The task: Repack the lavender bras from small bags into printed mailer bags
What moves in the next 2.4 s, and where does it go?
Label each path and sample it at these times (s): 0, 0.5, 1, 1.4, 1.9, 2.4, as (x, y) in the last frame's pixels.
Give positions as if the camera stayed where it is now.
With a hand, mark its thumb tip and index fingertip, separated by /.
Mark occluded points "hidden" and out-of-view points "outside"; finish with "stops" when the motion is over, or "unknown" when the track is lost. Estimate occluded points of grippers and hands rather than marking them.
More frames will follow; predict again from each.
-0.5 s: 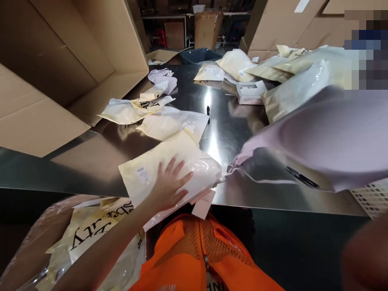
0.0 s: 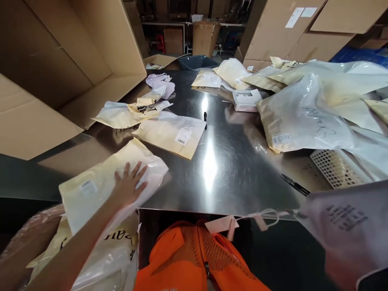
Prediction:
cream and white plastic bag with barcode label: (112, 184) (104, 177) stops
lavender bra with tag: hidden (216, 174) (211, 177) (208, 178) (211, 175) (212, 177)
left hand: (146, 180)/(147, 167) (176, 186)/(172, 168) (186, 184)/(185, 179) (174, 170)/(171, 169) (153, 164)/(147, 164) (146, 167)/(139, 165)

